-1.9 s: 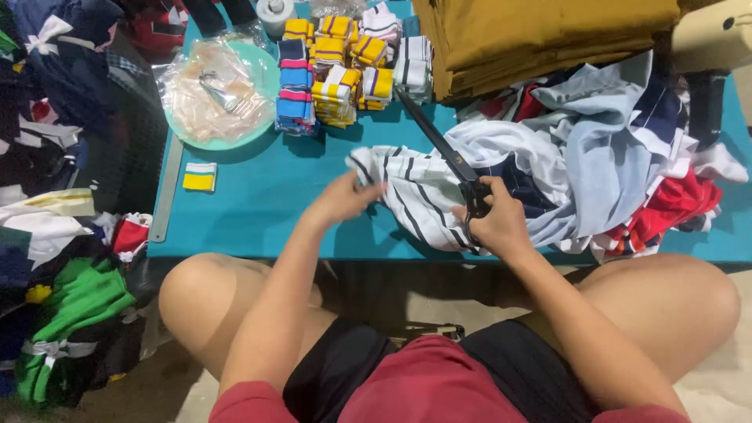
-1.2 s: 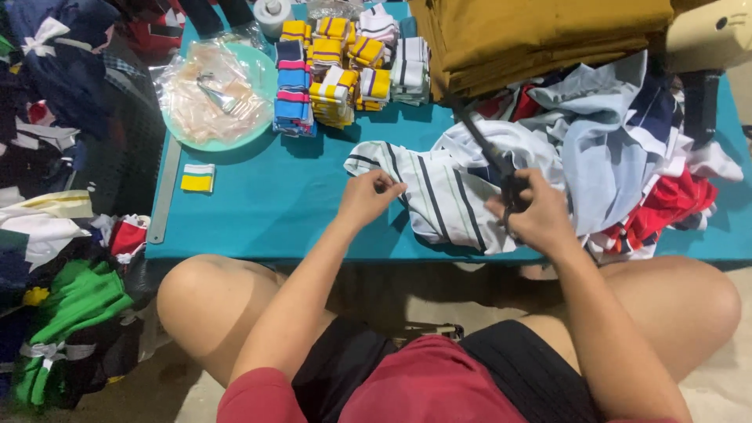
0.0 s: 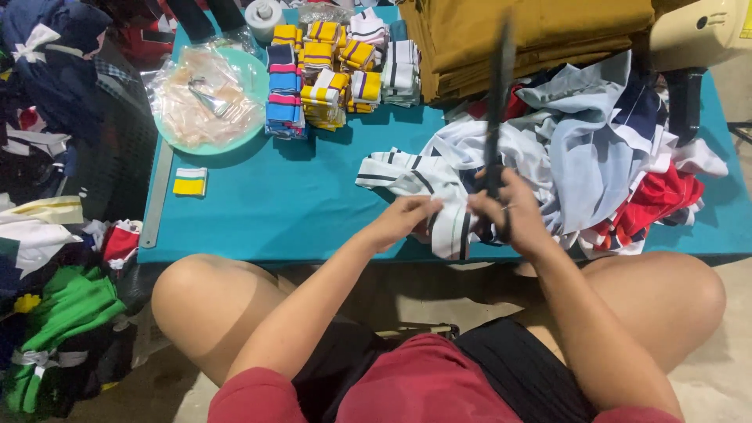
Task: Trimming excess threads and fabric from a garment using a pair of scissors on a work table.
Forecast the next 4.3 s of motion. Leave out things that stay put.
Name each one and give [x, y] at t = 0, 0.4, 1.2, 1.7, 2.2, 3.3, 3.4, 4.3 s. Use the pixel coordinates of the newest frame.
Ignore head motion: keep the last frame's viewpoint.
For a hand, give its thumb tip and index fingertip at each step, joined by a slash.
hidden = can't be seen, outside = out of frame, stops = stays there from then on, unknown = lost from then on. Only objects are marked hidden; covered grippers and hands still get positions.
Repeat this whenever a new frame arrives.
large black scissors: [493, 132] [445, 169] [453, 153] [462, 146] [517, 120] [447, 159] stops
white fabric with dark stripes: [428, 195] [407, 196] [415, 197] [416, 201] [433, 194] [422, 196] stops
left hand: [440, 202]/[445, 209] [399, 175]/[382, 156] [402, 200]/[405, 175] [410, 209]/[415, 192] [408, 202]/[408, 188] [411, 247]/[434, 214] [412, 231]/[429, 199] [366, 171]/[360, 140]
right hand: [466, 198]/[474, 176] [425, 219]/[444, 196] [433, 206]/[454, 187] [444, 202]/[464, 179] [481, 164]/[510, 144] [475, 202]/[478, 170] [485, 204]/[482, 172] [462, 208]/[476, 182]

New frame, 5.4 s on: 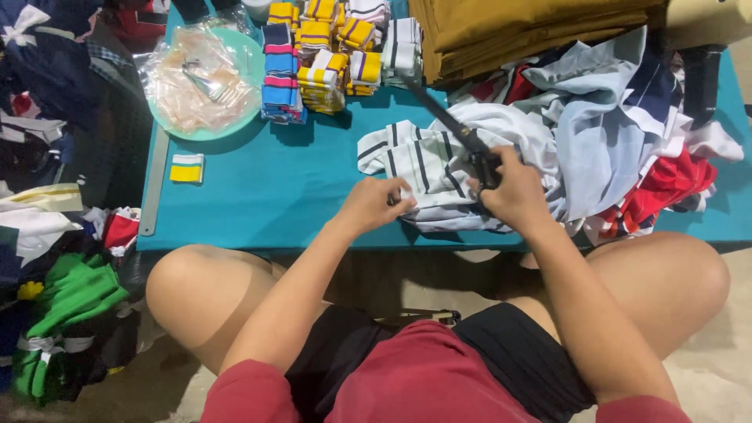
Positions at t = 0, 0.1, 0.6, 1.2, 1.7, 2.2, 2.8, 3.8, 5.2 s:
large black scissors: [465, 136] [451, 141] [495, 104] [441, 129] [483, 113] [456, 129] [486, 106] [448, 285] [439, 303]
left hand: [411, 201]/[410, 190] [418, 204]/[414, 174] [397, 168]/[379, 153] [389, 164]/[395, 143] [406, 164]/[408, 138] [404, 174]/[411, 154] [413, 192]/[423, 154] [396, 188]/[406, 149] [400, 180]/[400, 154]
right hand: [469, 184]/[489, 156] [468, 188]/[482, 159] [485, 156]/[511, 130] [449, 177]/[468, 150] [470, 164]/[494, 143] [460, 181]/[481, 157] [474, 160]/[499, 136] [459, 340]/[437, 296] [449, 363]/[429, 311]

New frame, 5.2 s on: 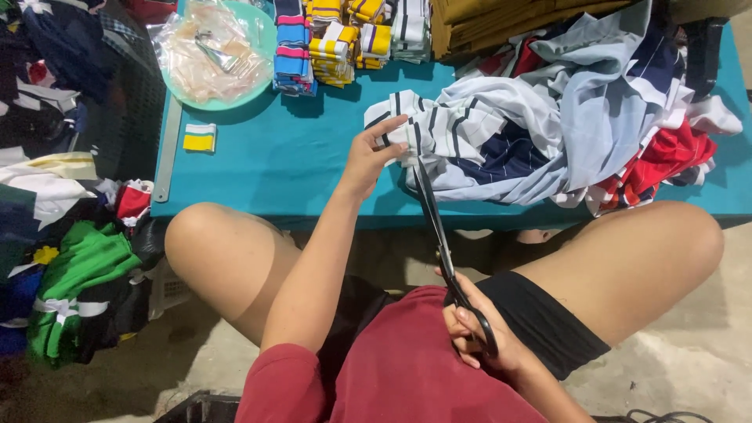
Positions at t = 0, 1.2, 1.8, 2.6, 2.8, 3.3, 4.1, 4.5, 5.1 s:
large black scissors: [445, 258] [440, 242] [435, 221] [433, 224] [432, 221] [434, 216] [429, 220] [428, 214] [423, 205]
left hand: [409, 145]/[410, 119] [417, 156]/[415, 121] [424, 167]/[419, 115] [422, 156]/[418, 117] [422, 160]/[418, 117] [426, 172]/[418, 115] [410, 146]/[410, 113] [405, 147]/[405, 108] [413, 157]/[405, 104]
right hand: [454, 310]/[434, 269] [447, 294]/[429, 248] [435, 274]/[424, 236] [423, 270]/[422, 240] [427, 269]/[423, 240] [428, 264]/[423, 236] [425, 268]/[422, 240] [427, 264]/[419, 231] [420, 256]/[412, 222]

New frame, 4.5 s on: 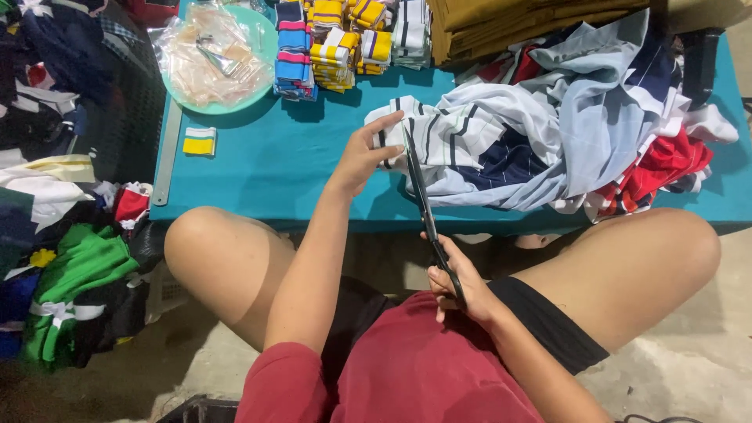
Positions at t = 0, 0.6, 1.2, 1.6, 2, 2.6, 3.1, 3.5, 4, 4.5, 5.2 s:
large black scissors: [428, 219] [423, 210] [423, 211] [424, 210] [423, 212] [416, 207] [400, 188] [408, 193] stops
left hand: [405, 152]/[405, 113] [413, 162]/[405, 110] [419, 175]/[408, 112] [422, 178]/[411, 112] [421, 175]/[410, 113] [397, 152]/[396, 109] [381, 131]/[379, 96] [399, 148]/[387, 94] [408, 158]/[391, 97] stops
right hand: [426, 269]/[419, 236] [420, 261]/[412, 227] [417, 258]/[412, 229] [416, 256]/[414, 230] [411, 259]/[412, 231] [407, 250]/[404, 225] [399, 237]/[393, 213] [406, 240]/[399, 218] stops

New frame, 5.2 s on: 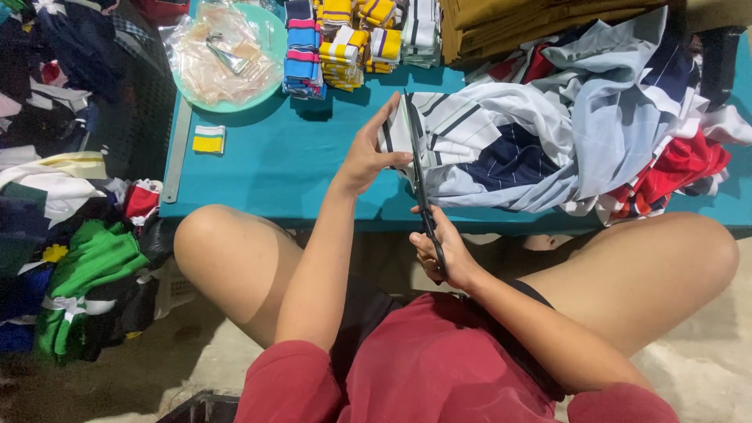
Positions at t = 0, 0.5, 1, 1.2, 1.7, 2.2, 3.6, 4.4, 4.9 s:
large black scissors: [421, 189] [420, 192] [421, 190] [419, 187] [430, 189] [559, 154] [501, 113] [480, 105] [466, 97]
white fabric with dark stripes: [436, 128] [436, 130] [437, 130] [436, 130] [424, 134] [426, 134] [435, 143] [426, 128] [426, 129]
left hand: [416, 156]/[399, 95] [406, 130]/[398, 94] [417, 154]/[401, 94] [415, 155]/[398, 92] [364, 131]/[373, 112] [378, 144]/[389, 121] [392, 149]/[403, 117] [395, 150]/[388, 135] [403, 148]/[392, 142]
right hand: [413, 236]/[410, 214] [410, 236]/[409, 214] [414, 236]/[411, 212] [413, 236]/[410, 211] [440, 242]/[445, 203] [517, 187]/[554, 151] [463, 150]/[496, 129] [455, 161]/[491, 127] [446, 153]/[477, 115]

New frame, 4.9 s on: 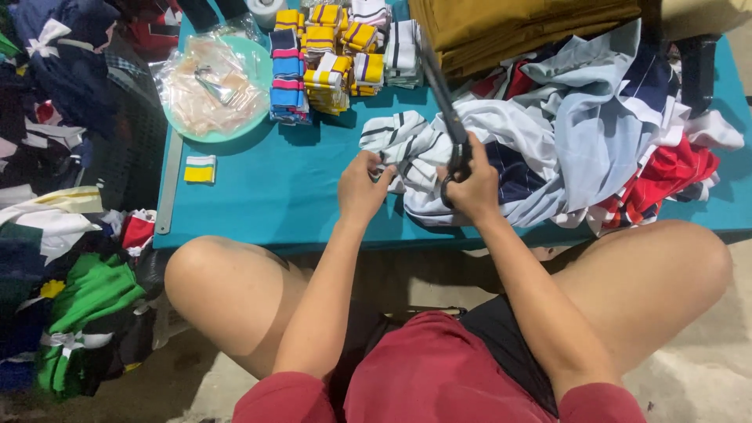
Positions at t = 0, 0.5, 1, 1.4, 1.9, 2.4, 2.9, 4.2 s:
large black scissors: [449, 115] [597, 87] [445, 148] [430, 155] [441, 149] [533, 116] [502, 132] [484, 111]
white fabric with dark stripes: [411, 148] [444, 147] [443, 149] [443, 149] [428, 163] [436, 152] [436, 153] [430, 165]
left hand: [390, 167]/[379, 162] [391, 158]/[395, 160] [418, 215]/[424, 163] [421, 229]/[424, 151] [391, 206]/[382, 180] [392, 176]/[381, 163] [401, 173]/[396, 169] [419, 191]/[420, 170]
right hand: [433, 170]/[460, 132] [543, 138]/[598, 115] [420, 190]/[448, 161] [414, 215]/[430, 173] [434, 203]/[449, 159] [491, 179]/[534, 143] [484, 192]/[517, 163] [472, 167]/[497, 125]

